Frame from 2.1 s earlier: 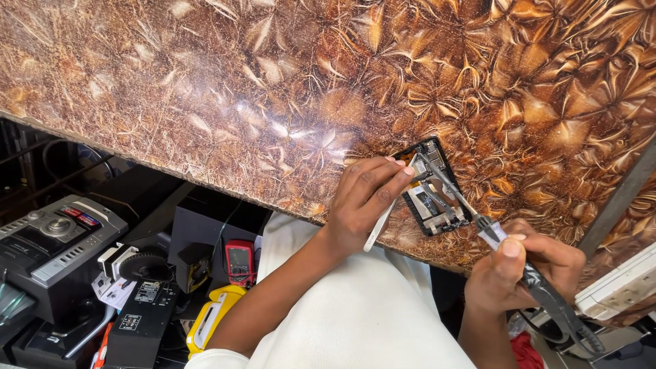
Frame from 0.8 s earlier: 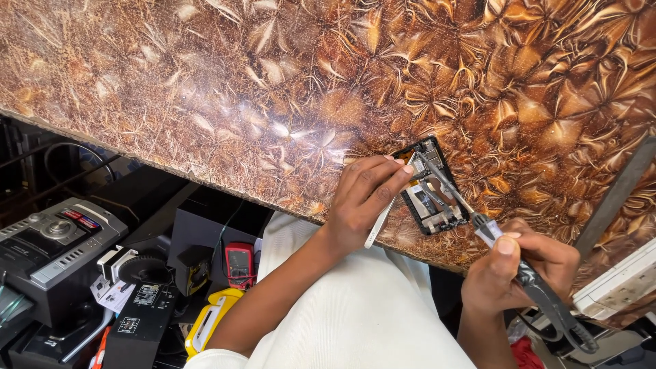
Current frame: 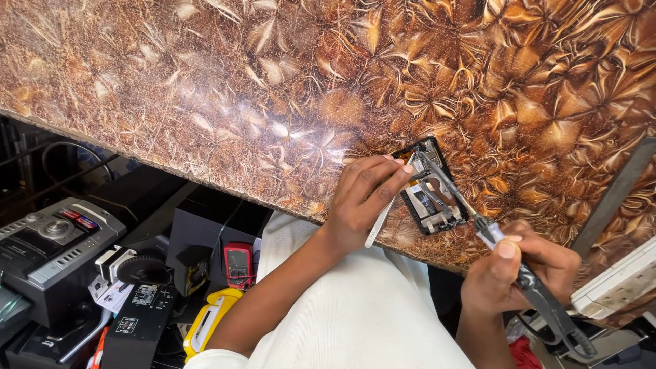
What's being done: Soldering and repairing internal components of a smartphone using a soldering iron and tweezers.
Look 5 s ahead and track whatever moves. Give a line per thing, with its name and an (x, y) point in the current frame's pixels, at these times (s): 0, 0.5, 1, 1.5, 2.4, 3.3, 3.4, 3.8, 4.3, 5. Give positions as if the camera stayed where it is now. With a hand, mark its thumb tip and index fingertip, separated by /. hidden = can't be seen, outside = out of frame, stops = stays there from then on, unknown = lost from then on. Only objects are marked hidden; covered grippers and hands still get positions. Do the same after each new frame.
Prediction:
soldering iron with black handle: (493, 237) (497, 240) (502, 242) (512, 252) (519, 258) (511, 251) stops
metal tweezers: (385, 212) (385, 212) (369, 208) (347, 182) (361, 173) (371, 188) (372, 188) (369, 192) stops
left hand: (395, 191)/(407, 170) (394, 188)/(407, 170) (395, 186)/(402, 172) (381, 176)/(392, 164) (386, 173)/(407, 167) (392, 179)/(411, 167) stops
right hand: (514, 249)/(523, 247) (517, 255)/(528, 251) (524, 257)/(533, 254) (536, 265)/(545, 263) (542, 270)/(548, 270) (533, 264)/(539, 263) stops

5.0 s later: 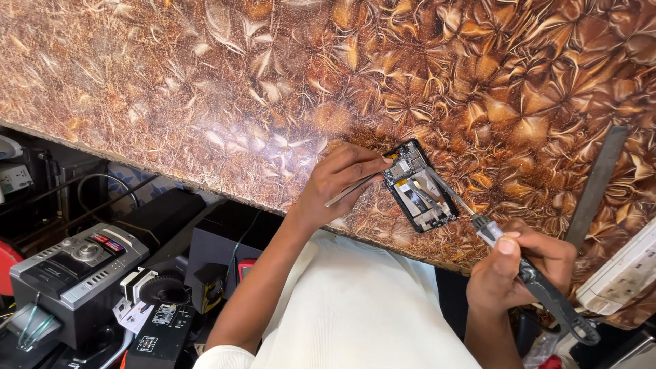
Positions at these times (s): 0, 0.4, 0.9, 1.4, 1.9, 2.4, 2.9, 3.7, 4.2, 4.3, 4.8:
soldering iron with black handle: (492, 235) (494, 235) (494, 235) (493, 234) (483, 228) (473, 222) (470, 218) (481, 222) (483, 223) (483, 224) (486, 228)
metal tweezers: (354, 189) (353, 190) (352, 189) (353, 191) (358, 193) (359, 197) (359, 197) (359, 198) stops
left hand: (375, 177)/(389, 164) (373, 176)/(389, 164) (375, 177)/(389, 166) (372, 177)/(389, 165) (370, 176)/(390, 167) (381, 177)/(393, 167) (381, 177)/(394, 166) (381, 176)/(394, 167) (375, 182)/(390, 168) (374, 181)/(391, 169) (376, 186)/(392, 178)
right hand: (510, 245)/(522, 243) (513, 246)/(523, 244) (514, 245)/(524, 245) (513, 245)/(521, 243) (500, 237)/(508, 234) (488, 225)/(499, 223) (484, 222)/(496, 219) (501, 227)/(508, 222) (504, 228)/(510, 225) stops

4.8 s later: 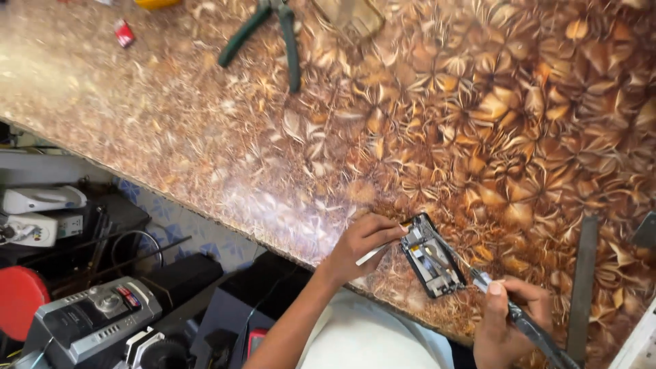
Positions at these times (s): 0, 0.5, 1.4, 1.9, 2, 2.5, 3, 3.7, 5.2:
soldering iron with black handle: (485, 283) (484, 282) (483, 280) (497, 278) (508, 276) (502, 270) (497, 267) (494, 267) (481, 277)
left hand: (393, 240)/(406, 232) (394, 241)/(404, 232) (392, 239)/(404, 232) (393, 238)/(402, 227) (392, 237)/(401, 226) (390, 230)/(403, 224) (389, 231)/(403, 226) (385, 231)/(402, 225) (380, 227)/(403, 223)
right hand: (500, 284)/(503, 284) (495, 282)/(499, 284) (495, 280)/(500, 280) (511, 286)/(518, 285) (521, 291)/(531, 286) (512, 279)/(524, 276) (509, 276)/(522, 275) (506, 274)/(517, 273) (496, 282)/(503, 284)

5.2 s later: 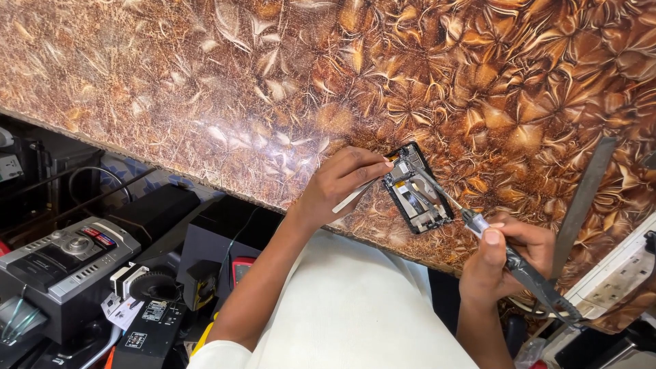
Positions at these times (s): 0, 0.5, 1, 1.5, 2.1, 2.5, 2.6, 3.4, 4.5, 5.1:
soldering iron with black handle: (480, 225) (472, 224) (467, 220) (466, 219) (468, 222) (466, 218) (466, 218) (468, 217) (467, 218) (474, 224)
metal tweezers: (357, 194) (360, 199) (361, 199) (362, 200) (368, 203) stops
left hand: (362, 170)/(391, 167) (378, 177)/(393, 168) stops
right hand: (497, 233)/(503, 232) (488, 230)/(494, 229) (482, 225)/(490, 224) (480, 224)/(490, 222) (482, 227)/(491, 225) (481, 224)/(490, 222) (481, 225)/(489, 221) (485, 223)/(493, 219) (484, 223)/(491, 219) (493, 231)/(498, 228)

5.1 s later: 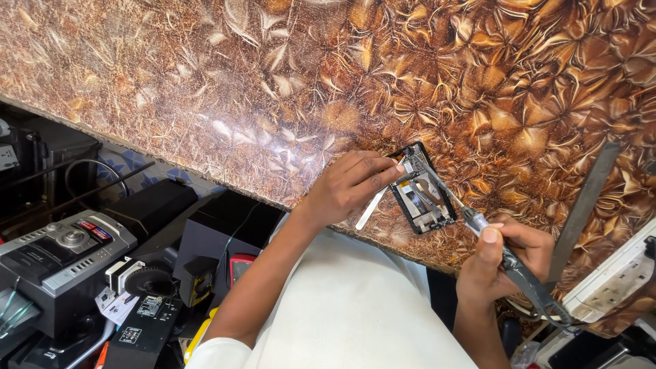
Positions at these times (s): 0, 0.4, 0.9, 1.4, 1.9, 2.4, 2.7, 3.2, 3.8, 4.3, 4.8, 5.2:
soldering iron with black handle: (479, 224) (478, 225) (479, 225) (480, 225) (504, 242) outside outside outside outside stops
metal tweezers: (375, 203) (375, 202) (374, 202) (373, 202) (352, 192) (379, 122) (372, 137) (375, 130) (372, 151) (361, 154) stops
opened smartphone with exposed circuit board: (421, 189) (421, 189) (421, 189) (421, 189) (421, 189) (421, 189) (421, 189) (421, 189) (415, 187) (413, 199) (388, 246) (386, 299)
left hand: (383, 177)/(401, 170) (385, 178)/(400, 171) (383, 177)/(400, 171) (381, 178)/(398, 172) (374, 171)/(385, 170) (364, 156)/(366, 151) (358, 148)/(362, 145) (353, 147)/(354, 137) (350, 168)/(362, 166) (386, 254)/(371, 204) (373, 264)/(378, 250) (377, 365)/(386, 329)
right hand: (497, 232)/(502, 229) (496, 233)/(502, 231) (497, 232)/(502, 229) (497, 233)/(505, 231) (520, 252)/(526, 248) outside outside outside (403, 234)/(449, 208) (403, 251)/(475, 219) (404, 349)/(452, 311) outside/(430, 352)

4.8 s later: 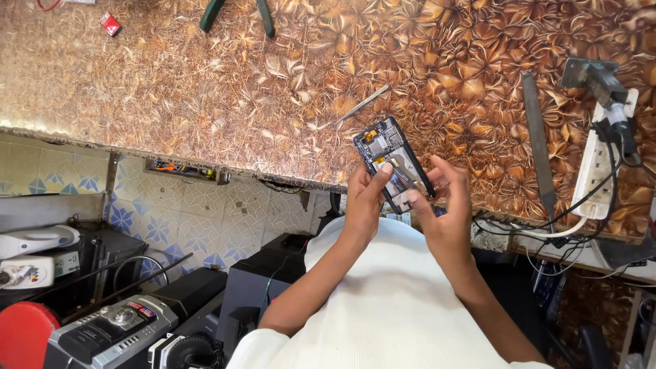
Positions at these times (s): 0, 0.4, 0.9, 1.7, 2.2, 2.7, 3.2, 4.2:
opened smartphone with exposed circuit board: (394, 165) (396, 180) (388, 185) (385, 180) (385, 174) (389, 175) stops
left hand: (383, 168)/(384, 161) (391, 178)/(392, 161) (396, 186)/(392, 158) (380, 182)/(383, 148) (383, 175)/(389, 143) (386, 175)/(400, 143) (387, 180)/(409, 148) (389, 185)/(412, 150)
right hand: (414, 191)/(439, 156) (419, 201)/(427, 172) (411, 206)/(415, 172) (413, 239)/(407, 224) (416, 231)/(410, 226) (423, 235)/(431, 227) (426, 244)/(441, 229) (425, 243)/(446, 230)

